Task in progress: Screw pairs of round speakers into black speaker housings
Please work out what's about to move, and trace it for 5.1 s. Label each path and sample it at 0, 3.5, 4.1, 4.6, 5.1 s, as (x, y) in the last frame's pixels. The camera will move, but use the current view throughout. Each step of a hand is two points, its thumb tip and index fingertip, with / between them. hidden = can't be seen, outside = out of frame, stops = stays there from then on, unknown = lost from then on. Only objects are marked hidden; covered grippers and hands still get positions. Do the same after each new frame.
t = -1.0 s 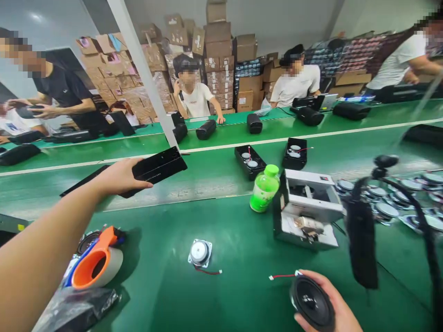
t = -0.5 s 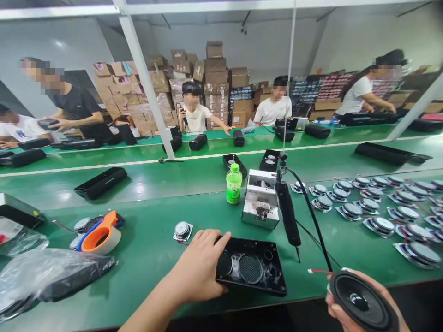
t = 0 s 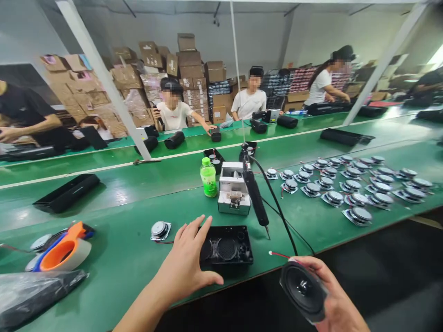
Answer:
round speaker with red wire: (160, 231) (207, 244) (207, 248) (202, 237) (207, 239)
left hand: (220, 277)/(214, 222) (199, 253)/(208, 242) (198, 263)/(209, 244) (201, 266)/(203, 227) (202, 267)/(206, 231)

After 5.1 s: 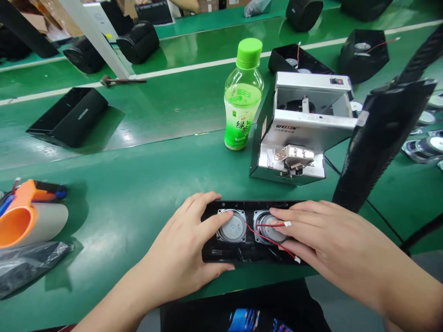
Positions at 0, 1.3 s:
left hand: (225, 262)/(230, 215) (233, 241)/(242, 217)

